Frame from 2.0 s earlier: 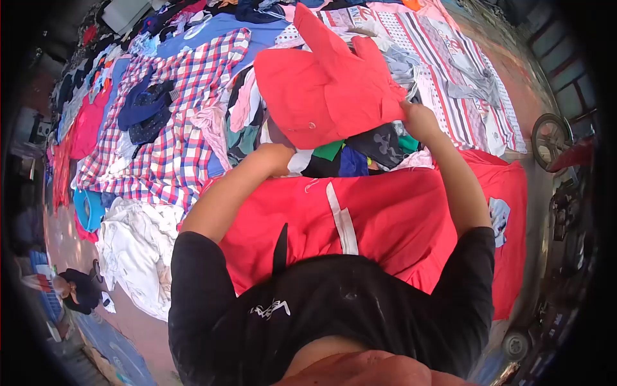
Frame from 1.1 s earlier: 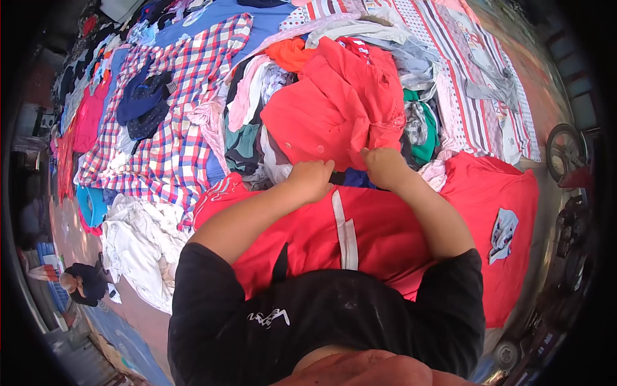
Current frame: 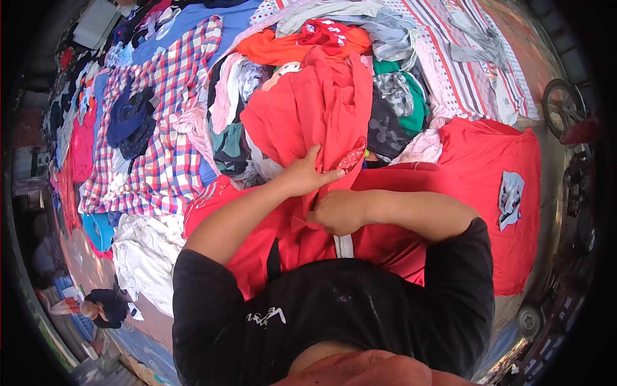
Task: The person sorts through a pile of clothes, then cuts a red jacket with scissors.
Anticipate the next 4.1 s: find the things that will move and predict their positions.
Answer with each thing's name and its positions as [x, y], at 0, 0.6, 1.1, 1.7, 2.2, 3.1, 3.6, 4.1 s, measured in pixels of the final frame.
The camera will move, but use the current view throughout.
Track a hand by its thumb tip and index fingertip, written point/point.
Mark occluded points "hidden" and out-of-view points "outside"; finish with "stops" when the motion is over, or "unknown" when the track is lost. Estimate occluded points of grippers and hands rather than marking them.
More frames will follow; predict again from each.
coral red buttoned shirt: [316, 118] [330, 149] [198, 93] [133, 124] stops
light blue small garment: hidden [289, 111] [289, 111] [289, 111] [289, 111] [319, 125] [331, 124] [323, 133]
left hand: [341, 177]/[312, 145] [336, 205]/[345, 197] [119, 119]/[119, 104] [255, 130]/[253, 133] [274, 118]/[266, 117] [264, 37]/[279, 38] [311, 120]/[302, 115] [298, 116]/[303, 115]
right hand: [332, 229]/[324, 223] [313, 208]/[291, 201] [366, 73]/[363, 72] [323, 107]/[322, 106] [334, 108]/[333, 106] [355, 90]/[344, 77] [356, 93]/[322, 93] [333, 108]/[317, 105]

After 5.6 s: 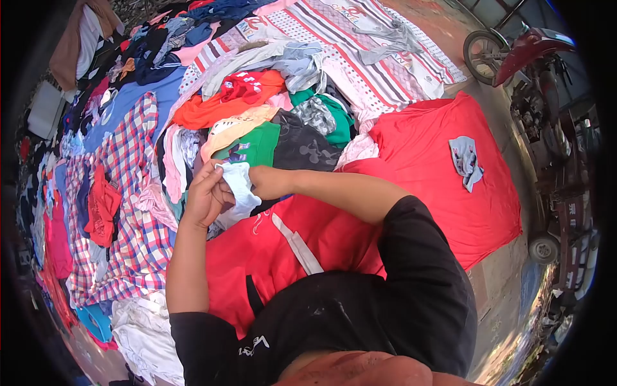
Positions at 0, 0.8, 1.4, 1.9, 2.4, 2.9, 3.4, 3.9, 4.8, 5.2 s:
light blue small garment: [238, 188] [331, 1] stops
peach small garment: [236, 128] [236, 128] [231, 131] [260, 172] [277, 174] [242, 182] [308, 96] [412, 61] stops
teal green printed T-shirt: hidden [216, 148] [216, 148] [216, 148] [216, 148] [216, 148] [216, 148] [216, 148] [201, 152] [232, 175]
left hand: [218, 169]/[226, 166] [190, 157]/[190, 155] [171, 165]/[173, 163] [197, 161]/[198, 159] [240, 182]/[237, 173] [214, 167]/[229, 156] [200, 157]/[206, 157] [207, 154]/[211, 153] [171, 161]/[174, 159] [230, 177]/[225, 167]
right hand: [248, 200]/[240, 187] [282, 87]/[282, 89] [242, 135]/[242, 134] [279, 201]/[281, 199] [250, 147]/[251, 149] [253, 174]/[246, 151] [338, 75]/[337, 82] [322, 96]/[320, 97] [237, 145]/[240, 142] [240, 132]/[241, 135]

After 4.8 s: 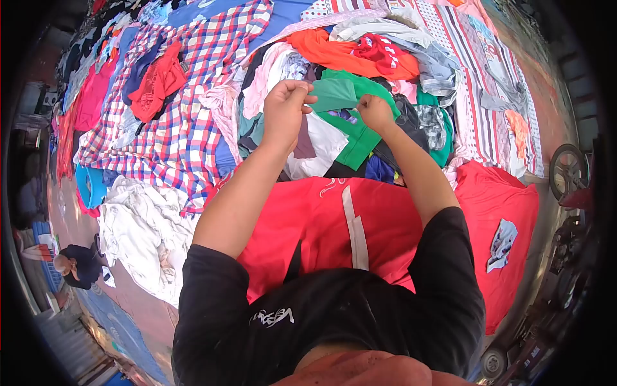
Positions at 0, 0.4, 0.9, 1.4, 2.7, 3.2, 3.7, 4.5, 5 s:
teal green printed T-shirt: [334, 95] [386, 154] [419, 141] [402, 110] [183, 149] [218, 236] [215, 262] hidden hidden
green teddy bear sweater: [355, 125] [355, 125] [355, 125] [355, 125] [355, 125] [355, 125] [337, 130] [377, 307] [129, 39]
left hand: [305, 86]/[307, 85] [352, 140]/[353, 127] [337, 109]/[344, 105] [324, 84]/[334, 85] [215, 111]/[215, 95] [229, 243]/[223, 244] [218, 160]/[215, 153] [385, 197]/[391, 177] [106, 107]/[110, 103]
right hand: [358, 107]/[362, 106] [438, 128]/[433, 131] [506, 102]/[500, 101] [483, 97]/[478, 97] [452, 93]/[444, 88] [399, 115]/[396, 114] [362, 166]/[356, 160] [433, 94]/[430, 95] [456, 87]/[452, 84]

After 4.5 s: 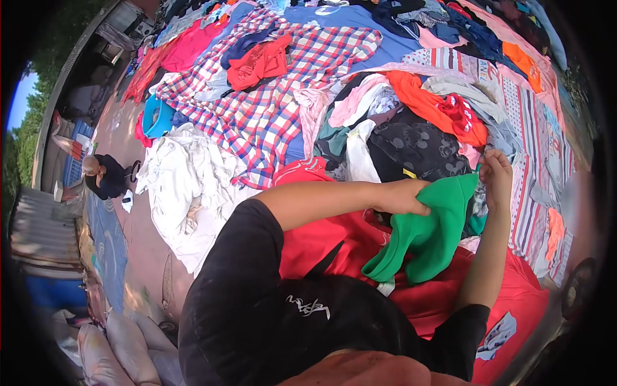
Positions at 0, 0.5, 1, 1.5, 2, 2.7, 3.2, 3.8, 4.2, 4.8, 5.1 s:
green teddy bear sweater: [429, 227] [266, 12] [250, 47] stops
red garment with white print: [465, 119] [465, 119] [465, 119] [458, 108] [457, 148] [449, 221] [511, 352] [501, 346] stops
orange-red zip jacket: [426, 99] [426, 99] [426, 99] [426, 99] [426, 99] [426, 99] [426, 99] [426, 99] [446, 130] [447, 176] [463, 220]
left hand: [430, 216]/[439, 204] [229, 52]/[232, 52] [409, 220]/[417, 207] [393, 219]/[410, 204] [406, 194]/[420, 169] [444, 222]/[452, 210] [414, 230]/[423, 219] [398, 223]/[408, 212] [398, 216]/[409, 204] [422, 195]/[428, 179] [429, 197]/[434, 180]
right hand: [490, 152]/[487, 153] [509, 154]/[507, 151] [451, 165]/[451, 166] [453, 123]/[458, 117] [429, 206]/[428, 198] [459, 245]/[464, 234] [533, 315]/[535, 315] [444, 145]/[445, 140] [431, 165]/[436, 154] [419, 273]/[432, 271] outside/[500, 379]

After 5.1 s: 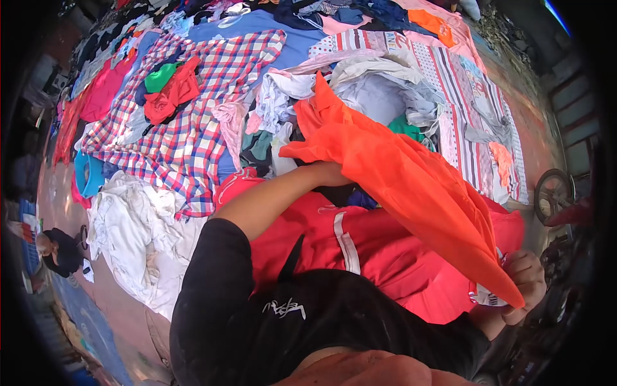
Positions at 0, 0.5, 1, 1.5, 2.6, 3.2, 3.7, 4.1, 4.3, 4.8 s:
orange-red zip jacket: [405, 179] [479, 126] [400, 143] [373, 150] [372, 150] [358, 144] [365, 145] stops
left hand: [366, 169]/[366, 153] [394, 79]/[379, 29] unknown

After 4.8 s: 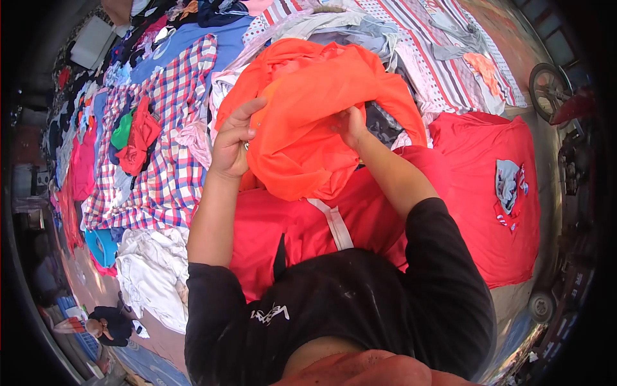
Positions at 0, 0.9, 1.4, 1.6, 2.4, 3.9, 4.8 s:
orange-red zip jacket: [313, 114] [305, 107] [303, 112] [302, 114] [304, 109] [295, 112] [302, 121]
left hand: [251, 134]/[263, 99] [319, 121]/[316, 126] [317, 113]/[312, 113] [309, 127]/[306, 125] [311, 116]/[311, 106] [297, 119]/[314, 122] [333, 170]/[328, 172]
right hand: [340, 103]/[333, 102] [320, 114]/[316, 116] [327, 98]/[322, 100] [366, 66]/[354, 63] [334, 98]/[329, 89] [345, 85]/[345, 82] [400, 56]/[381, 50]

